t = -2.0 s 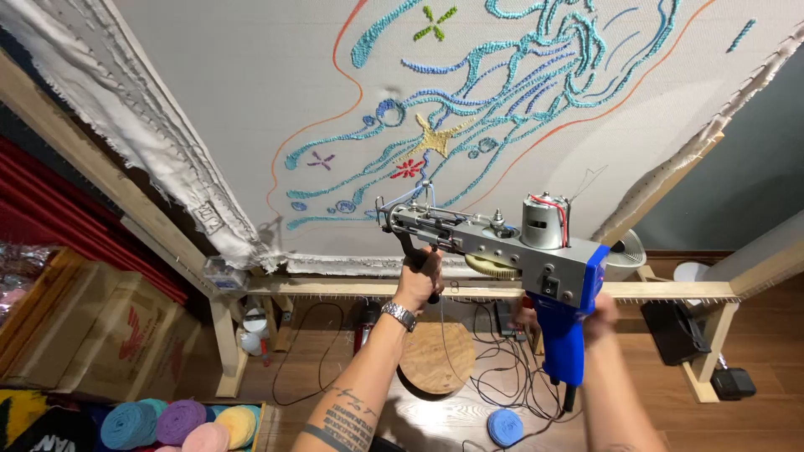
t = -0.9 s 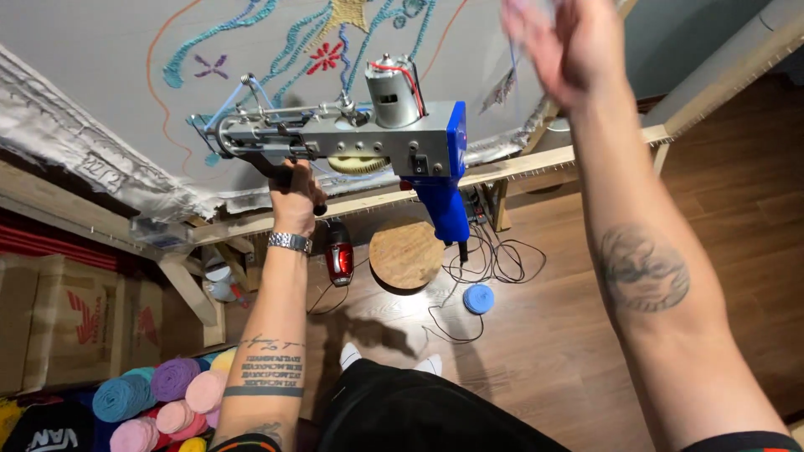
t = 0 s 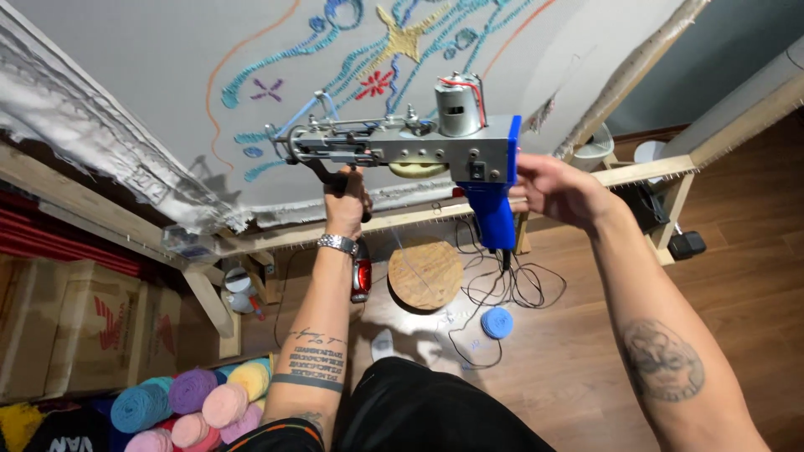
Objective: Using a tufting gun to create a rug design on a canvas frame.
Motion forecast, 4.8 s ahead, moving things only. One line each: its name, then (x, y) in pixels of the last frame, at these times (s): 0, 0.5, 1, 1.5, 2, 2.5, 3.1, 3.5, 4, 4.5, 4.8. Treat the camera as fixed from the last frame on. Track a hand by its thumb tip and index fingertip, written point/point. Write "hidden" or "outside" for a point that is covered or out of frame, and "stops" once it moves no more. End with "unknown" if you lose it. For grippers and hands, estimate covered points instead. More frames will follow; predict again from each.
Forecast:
silver and blue tufting gun: (430, 146) (462, 135) (478, 127) (471, 106) (469, 95) (467, 87) (430, 93) (432, 92) (439, 91) (468, 83) (486, 94)
blue yarn strand: (402, 245) (390, 214) (380, 192) (380, 170) (387, 166) (388, 160) (387, 161) (389, 160) (382, 153) (373, 143) (387, 146)
left hand: (358, 169)/(362, 179) (384, 138)/(386, 145) (415, 134)/(415, 136) (410, 105)/(407, 95) (408, 99)/(406, 88) (409, 88)/(407, 78) (401, 83)/(403, 76) (402, 80)/(404, 79) (390, 74)/(387, 73) (415, 70)/(411, 78) (420, 73)/(423, 91)
right hand: (537, 190)/(486, 163) (469, 179)/(471, 177) (471, 158)/(476, 167) (448, 135)/(455, 152) (446, 126)/(452, 140) (442, 119)/(450, 127) (392, 135)/(415, 114) (403, 131)/(419, 110) (405, 126)/(427, 107) (447, 139)/(457, 134) (480, 148)/(490, 137)

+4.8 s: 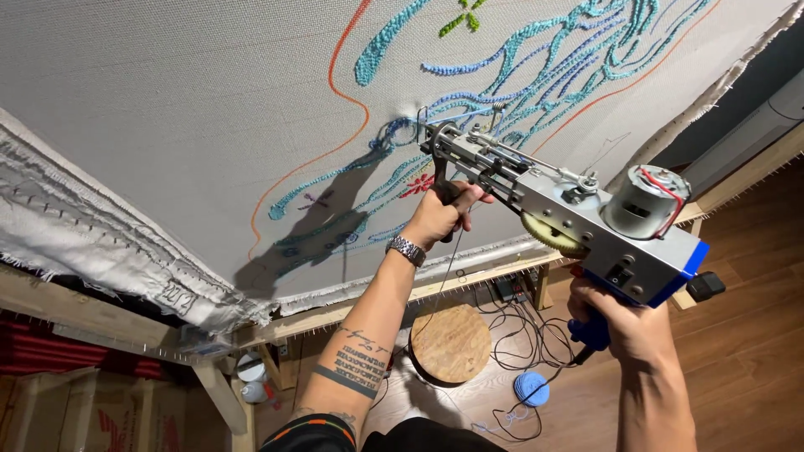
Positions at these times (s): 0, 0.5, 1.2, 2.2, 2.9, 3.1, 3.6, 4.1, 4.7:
silver and blue tufting gun: (568, 218) (561, 221) (546, 212) (515, 204) (481, 190) (485, 190) (503, 191) (572, 220) (560, 221)
blue yarn strand: (450, 266) (450, 273) (442, 270) (436, 258) (420, 247) (425, 241) (435, 244) (460, 264) (449, 270)
left hand: (480, 186)/(480, 201) (477, 207)/(485, 211) (471, 199)/(464, 189) (461, 184)/(455, 177) (434, 173)/(435, 169) (437, 170)/(428, 171) (448, 170)/(447, 164) (487, 196)/(492, 201) (487, 220)/(473, 221)
right hand: (579, 287)/(582, 268) (570, 290)/(574, 265) (547, 276)/(554, 276) (517, 263)/(523, 263) (490, 253)/(490, 240) (491, 254)/(490, 242) (509, 254)/(512, 251) (574, 285)/(575, 276) (570, 292)/(573, 275)

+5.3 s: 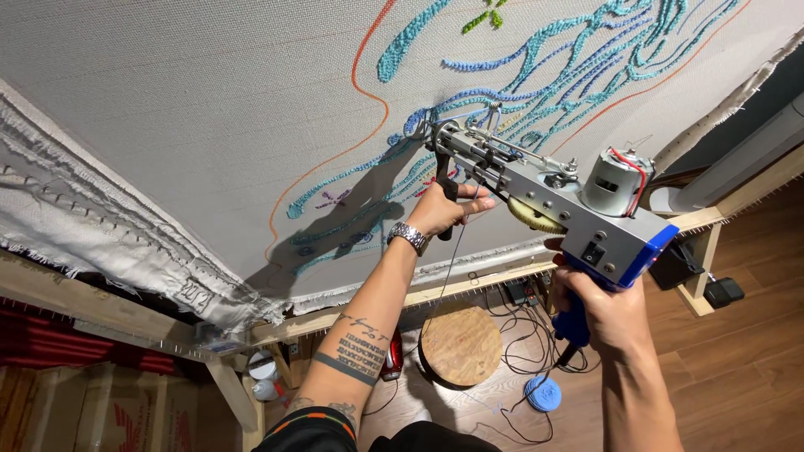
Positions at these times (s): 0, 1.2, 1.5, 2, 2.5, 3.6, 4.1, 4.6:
silver and blue tufting gun: (553, 206) (501, 191) (506, 202) (557, 204) (614, 223) (546, 203) (518, 195) (527, 198)
blue yarn strand: (452, 264) (429, 244) (440, 242) (463, 238) (491, 250) (464, 248) (455, 240) hidden
left hand: (491, 205)/(485, 193) (454, 167)/(420, 159) (434, 158)/(441, 166) (485, 178)/(475, 174) (514, 190)/(522, 195) (491, 178)/(485, 179) (465, 172)/(461, 186) (477, 173)/(434, 172)
right hand: (554, 269)/(564, 269) (510, 252)/(522, 232) (517, 256)/(525, 242) (563, 268)/(574, 253) (615, 290)/(626, 282) (546, 261)/(552, 261) (533, 253)/(532, 257) (538, 259)/(543, 242)

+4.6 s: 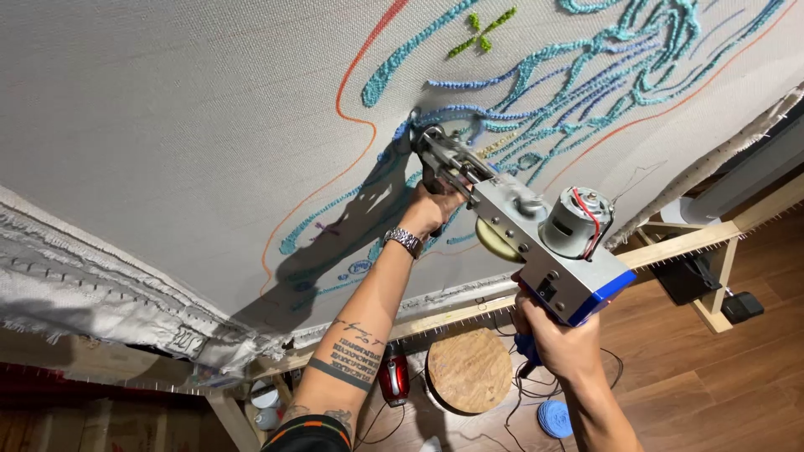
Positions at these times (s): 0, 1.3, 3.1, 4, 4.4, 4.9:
silver and blue tufting gun: (518, 229) (582, 264) (528, 231) (633, 285) (597, 275) (591, 272)
blue yarn strand: hidden (467, 308) hidden (502, 301) (492, 305) (487, 302)
left hand: (467, 199)/(424, 196) (501, 236)/(501, 245) (452, 180)/(447, 180) (527, 249)/(529, 247) (515, 251)/(514, 252) (513, 248)/(510, 249)
right hand: (526, 300)/(532, 282) (593, 344)/(592, 332) (541, 305)/(543, 292) (647, 365)/(623, 328) (610, 354)/(602, 337) (605, 350)/(592, 323)

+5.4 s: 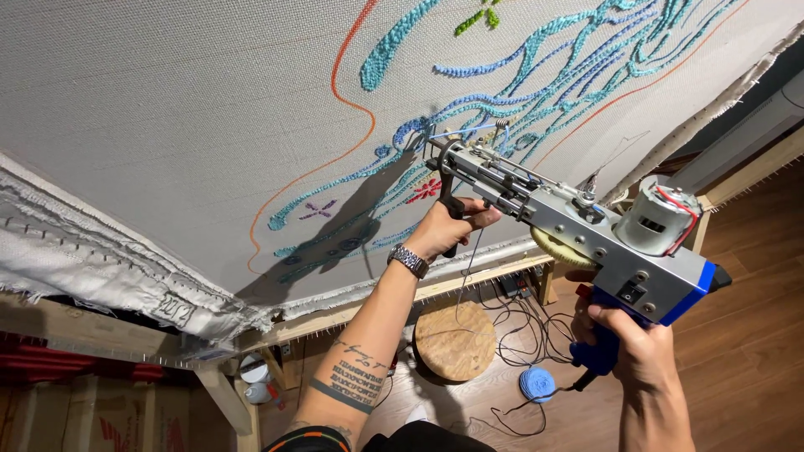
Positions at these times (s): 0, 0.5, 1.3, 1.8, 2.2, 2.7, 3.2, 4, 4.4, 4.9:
silver and blue tufting gun: (582, 235) (572, 230) (510, 200) (504, 204) (516, 206) (542, 209) (613, 236) (641, 260) (621, 254) (588, 252)
blue yarn strand: (470, 266) (469, 264) (455, 247) (456, 243) (467, 241) (482, 239) (477, 266) (522, 278) (502, 272) (474, 285)
left hand: (497, 214)/(491, 213) (495, 210)/(487, 211) (455, 175)/(444, 178) (457, 167)/(427, 165) (466, 162)/(450, 175) (472, 175)/(461, 187) (513, 203)/(489, 213) (411, 141)/(411, 134) (429, 190)/(426, 187) (498, 228)/(497, 219)
right hand: (593, 308)/(584, 284) (585, 302)/(569, 273) (524, 274)/(531, 267) (518, 274)/(526, 262) (530, 276)/(537, 265) (555, 279)/(561, 270) (625, 309)/(610, 285) (642, 338)/(622, 302) (626, 336)/(608, 308) (604, 332)/(587, 302)

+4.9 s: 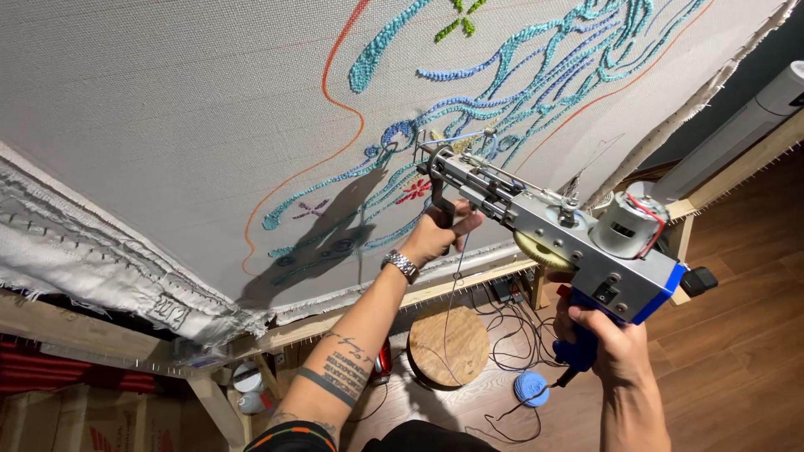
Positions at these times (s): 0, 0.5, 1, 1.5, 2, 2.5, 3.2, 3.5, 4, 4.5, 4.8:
silver and blue tufting gun: (560, 237) (550, 233) (544, 233) (544, 228) (495, 206) (469, 198) (470, 196) (464, 202) (463, 197) (488, 202) (542, 208)
blue yarn strand: (457, 274) (454, 274) (448, 275) (448, 275) (438, 257) (436, 247) (436, 247) (443, 258) (452, 251) (462, 243) (470, 237)
left hand: (478, 219)/(478, 211) (478, 218)/(480, 222) (474, 219)/(469, 220) (472, 214)/(467, 213) (436, 188)/(428, 181) (412, 173)/(410, 175) (413, 169)/(410, 171) (413, 173)/(410, 174) (417, 160)/(414, 178) (428, 169)/(423, 169) (467, 195)/(437, 165)
right hand: (574, 310)/(560, 284) (562, 306)/(557, 285) (555, 303)/(541, 277) (550, 299)/(555, 297) (481, 273)/(476, 252) (457, 260)/(454, 250) (463, 257)/(458, 246) (472, 265)/(479, 254) (471, 262)/(478, 240) (497, 275)/(505, 256) (552, 277)/(558, 261)

